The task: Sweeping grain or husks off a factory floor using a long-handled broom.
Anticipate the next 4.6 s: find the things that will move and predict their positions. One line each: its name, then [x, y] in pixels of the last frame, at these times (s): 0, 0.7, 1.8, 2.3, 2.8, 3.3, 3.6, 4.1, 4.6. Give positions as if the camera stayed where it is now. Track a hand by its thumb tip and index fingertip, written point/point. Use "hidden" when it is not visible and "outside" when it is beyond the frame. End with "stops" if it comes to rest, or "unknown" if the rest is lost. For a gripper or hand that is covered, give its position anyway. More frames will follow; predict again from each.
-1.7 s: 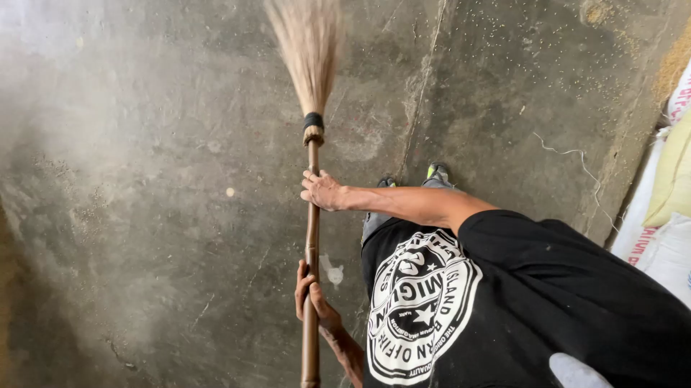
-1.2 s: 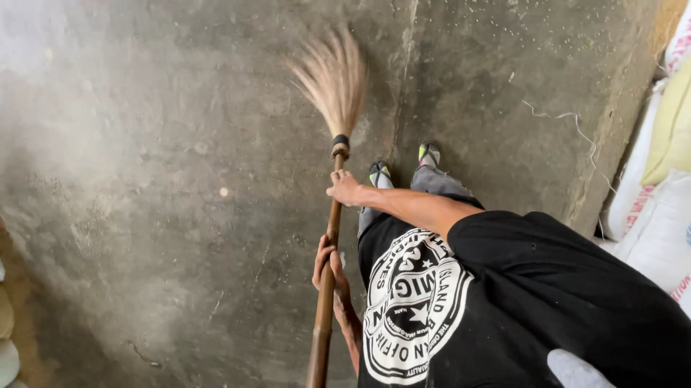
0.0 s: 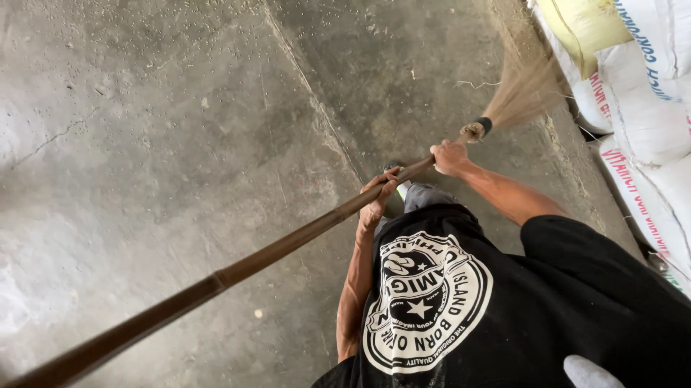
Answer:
long-handled bamboo stick broom: [417, 168] [399, 184] [285, 311] [303, 342] [295, 280] [294, 183] [315, 146] [342, 105] [315, 120]
left hand: [394, 183]/[397, 179] [366, 213]/[368, 208] [299, 380]/[297, 374] [318, 378]/[313, 373] [300, 304]/[297, 302] [290, 199]/[288, 197] [303, 161]/[303, 158] [325, 125]/[325, 120] [301, 144]/[300, 140]
right hand: [434, 164]/[436, 155] [419, 176]/[419, 168] [287, 287]/[283, 281] [309, 323]/[297, 322] [299, 262]/[291, 262] [302, 169]/[296, 166] [330, 137]/[323, 127] [361, 105]/[352, 90] [328, 113]/[324, 101]

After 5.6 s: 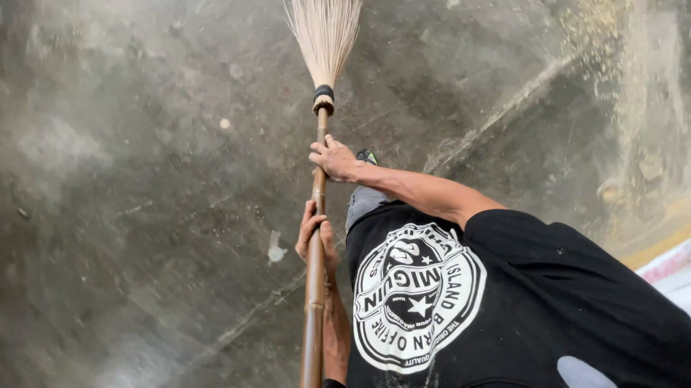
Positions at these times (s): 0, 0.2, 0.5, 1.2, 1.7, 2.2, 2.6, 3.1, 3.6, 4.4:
long-handled bamboo stick broom: [320, 183] [301, 200] [305, 199] [348, 129] [414, 97] [466, 94] [521, 95] [537, 79] [428, 13] [251, 104]
left hand: [324, 223]/[323, 216] [303, 226]/[301, 219] [297, 243]/[297, 234] [340, 161]/[340, 153] [403, 111]/[404, 105] [449, 90]/[452, 86] [495, 87]/[498, 85] [500, 64]/[506, 61] [379, 33]/[383, 26] [249, 141]/[246, 135]
right hand: [316, 172]/[314, 159] [301, 192]/[296, 180] [315, 189]/[305, 180] [356, 125]/[349, 114] [420, 96]/[418, 88] [471, 103]/[475, 93] [514, 109]/[526, 99] [534, 97]/[542, 85] [439, 19]/[438, 10] [262, 106]/[252, 98]

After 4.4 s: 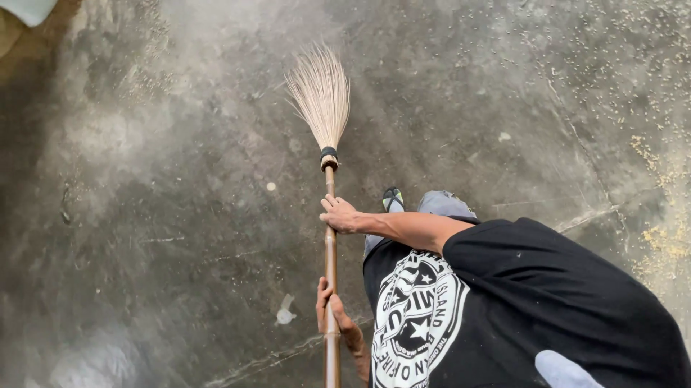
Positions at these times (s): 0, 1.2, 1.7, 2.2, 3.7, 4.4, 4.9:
long-handled bamboo stick broom: [330, 239] [456, 130] [556, 152] [632, 171] [330, 110] [422, 61] [538, 43]
left hand: [332, 298]/[329, 287] [453, 129]/[455, 127] [567, 152]/[569, 148] [639, 169]/[639, 167] [314, 150]/[315, 144] [407, 57]/[410, 55] [538, 19]/[538, 21]
right hand: [334, 226]/[326, 218] [457, 131]/[457, 128] [542, 161]/[552, 154] [615, 178]/[629, 174] [333, 119]/[329, 109] [418, 76]/[417, 69] [516, 69]/[524, 58]

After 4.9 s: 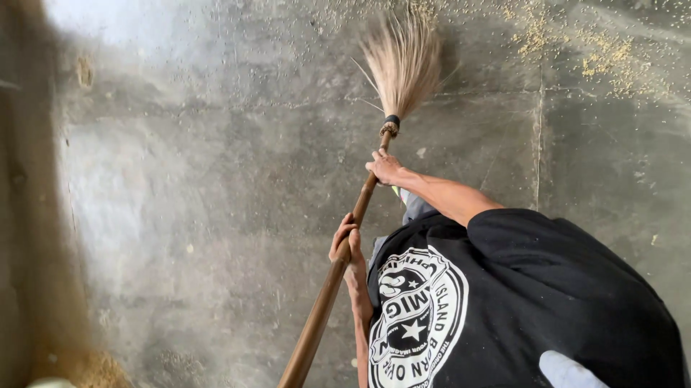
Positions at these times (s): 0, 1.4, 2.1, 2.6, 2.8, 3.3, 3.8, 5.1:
long-handled bamboo stick broom: [368, 188] [284, 190] [207, 295] [239, 277] [243, 254] [261, 188] [303, 127] [264, 82]
left hand: [354, 230]/[355, 226] [238, 276]/[240, 266] [194, 384]/[193, 374] [215, 329]/[216, 322] [219, 304]/[220, 298] [231, 224]/[233, 221] [269, 147]/[271, 146] [224, 110]/[225, 109]
right hand: [377, 180]/[372, 171] [294, 178]/[300, 170] [227, 281]/[223, 277] [265, 265]/[254, 265] [268, 243]/[257, 242] [286, 185]/[277, 179] [326, 127]/[323, 118] [280, 75]/[285, 71]

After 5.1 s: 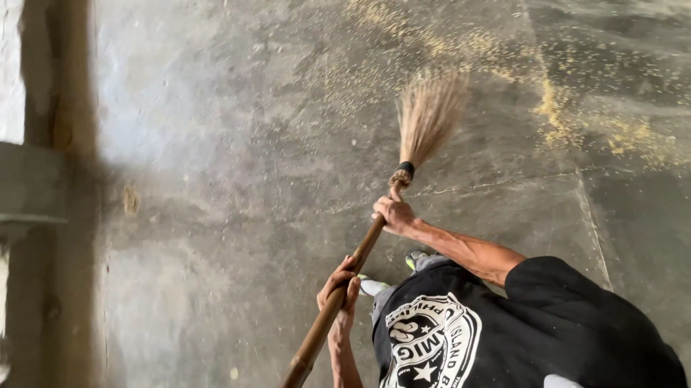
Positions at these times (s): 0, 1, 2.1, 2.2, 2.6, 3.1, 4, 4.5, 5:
long-handled bamboo stick broom: [374, 233] outside [337, 226] [350, 213] [398, 181] [397, 157] [214, 296] [229, 331] [249, 261]
left hand: [357, 278]/[355, 275] outside [329, 245]/[327, 241] [340, 230]/[339, 227] [382, 194]/[382, 187] [373, 174]/[374, 167] [219, 329]/[212, 325] [228, 356]/[225, 353] [241, 286]/[237, 282]
right hand: [374, 214]/[378, 210] [272, 382]/[267, 377] [344, 217]/[343, 212] [358, 206]/[356, 200] [409, 178]/[410, 171] [408, 149]/[414, 146] [222, 285]/[218, 282] [242, 322]/[235, 324] [260, 252]/[256, 250]

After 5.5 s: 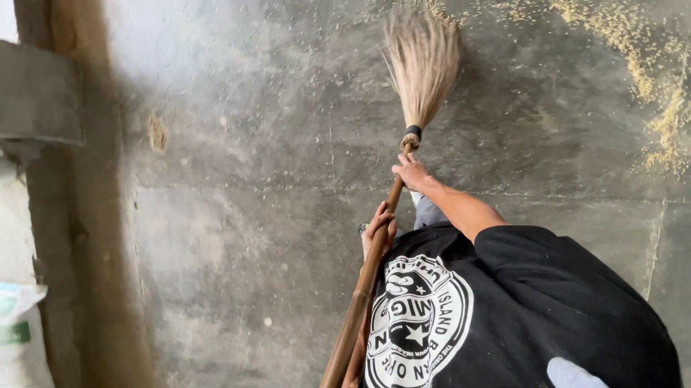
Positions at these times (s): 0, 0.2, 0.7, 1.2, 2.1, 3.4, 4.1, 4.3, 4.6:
long-handled bamboo stick broom: [395, 193] [426, 172] [496, 156] [495, 129] [252, 255] [294, 171] [395, 86] [410, 75] [396, 63]
left hand: [394, 221]/[392, 216] [419, 201]/[420, 193] [479, 181]/[485, 173] [465, 158]/[475, 150] [261, 300]/[256, 294] [283, 199]/[279, 193] [367, 96]/[372, 93] [374, 83]/[378, 75] [362, 79]/[365, 71]
right hand: [399, 180]/[397, 173] [430, 163]/[430, 156] [499, 142]/[505, 137] [499, 115]/[508, 110] [254, 236]/[249, 233] [303, 163]/[298, 161] [412, 89]/[414, 79] [427, 83]/[428, 72] [413, 65]/[417, 56]

